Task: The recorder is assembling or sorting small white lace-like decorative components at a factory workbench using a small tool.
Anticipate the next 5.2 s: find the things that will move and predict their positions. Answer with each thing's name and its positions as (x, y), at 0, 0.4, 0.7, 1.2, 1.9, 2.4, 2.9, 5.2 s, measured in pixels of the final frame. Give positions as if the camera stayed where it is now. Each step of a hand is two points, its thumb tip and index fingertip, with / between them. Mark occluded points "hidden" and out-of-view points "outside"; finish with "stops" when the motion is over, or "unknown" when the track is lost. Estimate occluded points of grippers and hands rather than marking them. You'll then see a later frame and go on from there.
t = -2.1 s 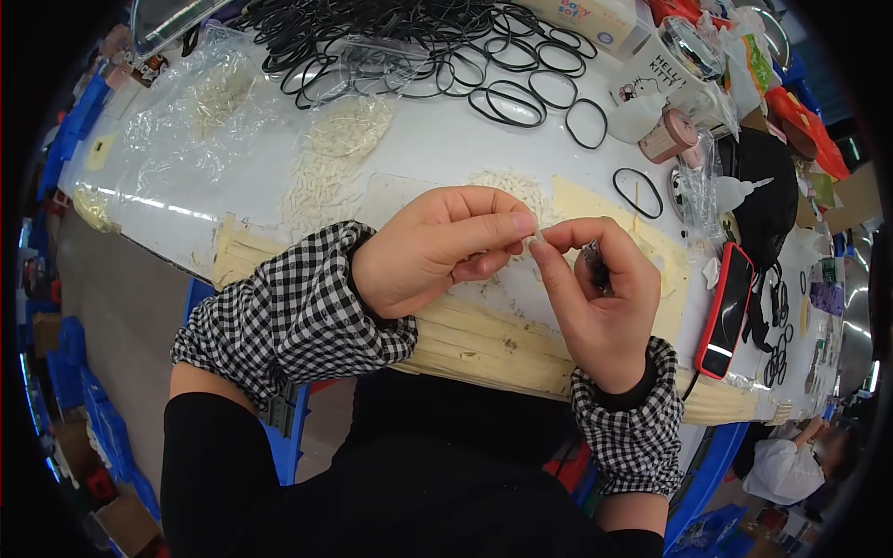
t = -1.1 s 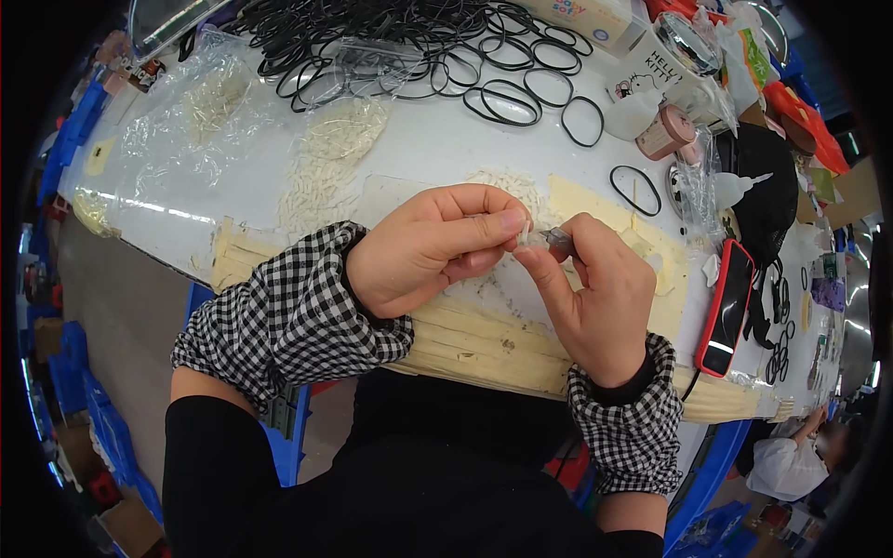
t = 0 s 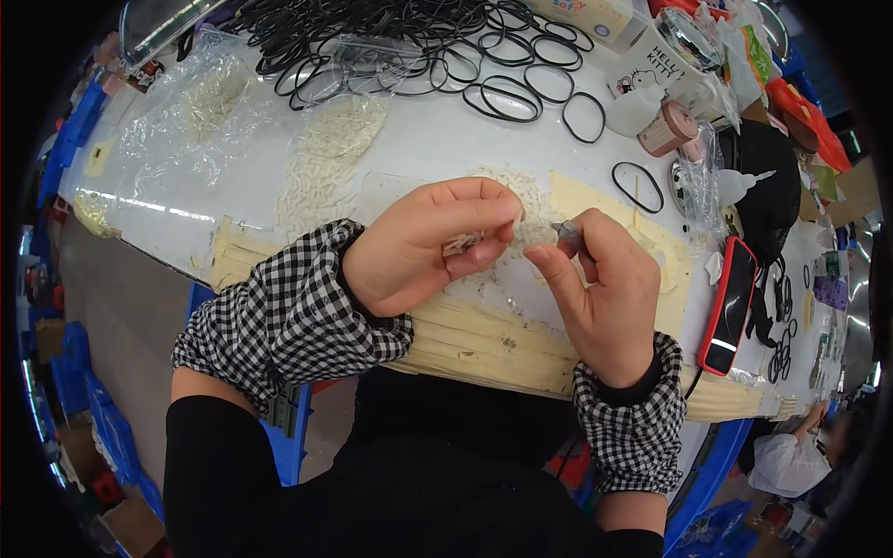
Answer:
small metal craft knife: (567, 234) (556, 258) (543, 261) (537, 263) (560, 240) (556, 248) stops
handful of small white pieces: (460, 244) (455, 213) (453, 214) (460, 219) hidden hidden hidden hidden
left hand: (499, 197)/(508, 226) (464, 165)/(479, 190) (475, 172)/(483, 195) (493, 178)/(502, 196) (520, 209)/(528, 241) (519, 218)/(535, 247) (523, 216)/(528, 248) (525, 221)/(524, 253)
right hand: (530, 248)/(573, 257) (544, 272)/(561, 265) (543, 270)/(555, 256) (545, 272)/(550, 258) (524, 257)/(558, 253) (518, 260)/(563, 266) stops

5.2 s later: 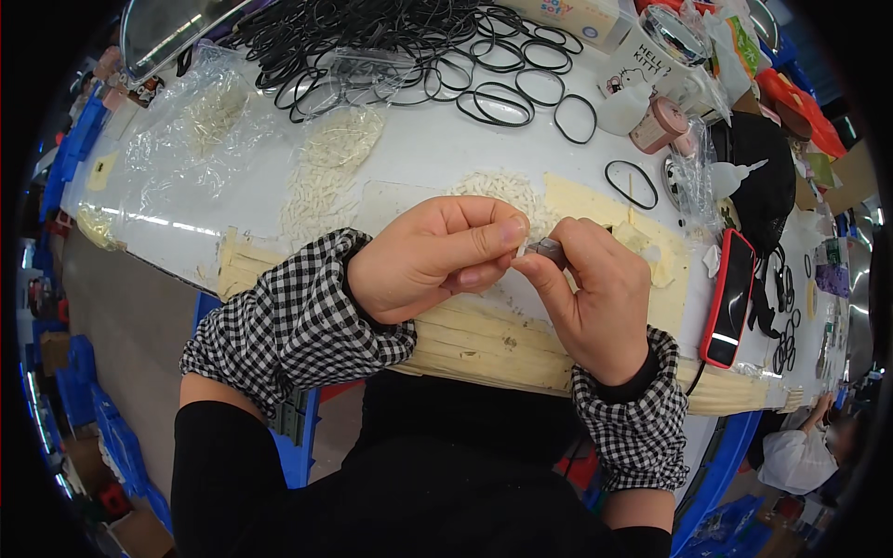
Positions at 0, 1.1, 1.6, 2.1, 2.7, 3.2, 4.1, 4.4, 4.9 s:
small metal craft knife: (548, 250) (570, 249) (565, 239) (550, 246) (549, 249) (550, 250) (523, 255) (554, 237) (571, 245)
handful of small white pieces: hidden hidden hidden hidden hidden hidden (443, 212) (458, 232) hidden
left hand: (517, 221)/(518, 253) (518, 225)/(524, 238) (514, 215)/(525, 245) (516, 221)/(523, 252) (517, 224)/(524, 252) (517, 223)/(523, 252) (449, 165)/(466, 181) (491, 193)/(508, 208) (507, 213)/(518, 230)
right hand: (512, 262)/(558, 266) (538, 250)/(554, 241) (518, 261)/(563, 253) (512, 260)/(559, 265) (512, 261)/(559, 266) (513, 262)/(560, 266) (515, 264)/(524, 251) (535, 239)/(541, 230) (533, 243)/(546, 235)

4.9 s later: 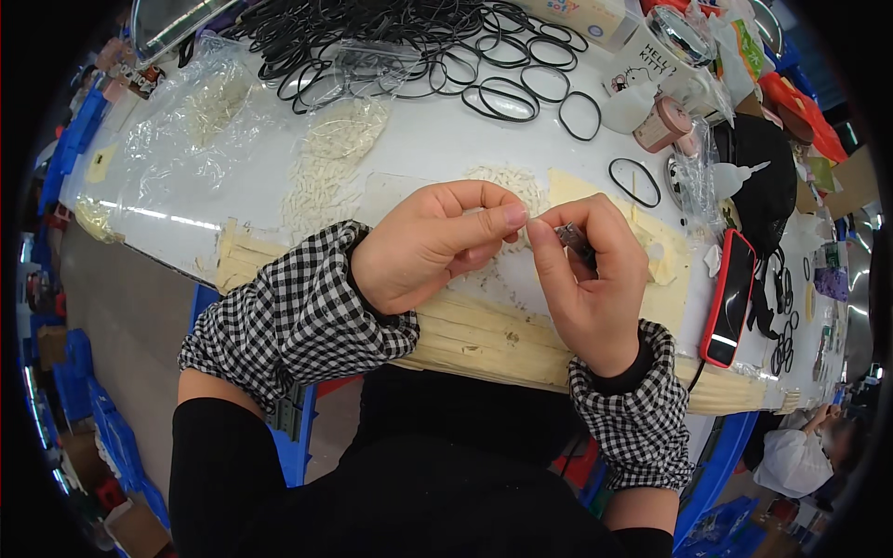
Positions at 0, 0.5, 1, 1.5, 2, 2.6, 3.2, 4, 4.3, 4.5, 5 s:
small metal craft knife: (575, 241) (553, 234) (552, 242) (554, 242) (584, 229) (523, 244) (520, 248) (526, 243) (532, 241) stops
handful of small white pieces: hidden hidden hidden hidden (465, 223) (446, 209) (430, 195) (348, 178) (320, 174) stops
small white piece: (527, 219) (530, 232) (529, 239) (512, 219) (496, 200) hidden hidden hidden hidden hidden hidden
left hand: (512, 208)/(522, 225) (516, 210)/(532, 231) (522, 215)/(523, 247) unknown
right hand: (537, 239)/(550, 231) (514, 247)/(557, 253) (514, 256)/(558, 265) (509, 259)/(558, 262) (535, 235)/(569, 245) (524, 253)/(535, 240) (514, 254)/(524, 243) (524, 248)/(529, 238) stops

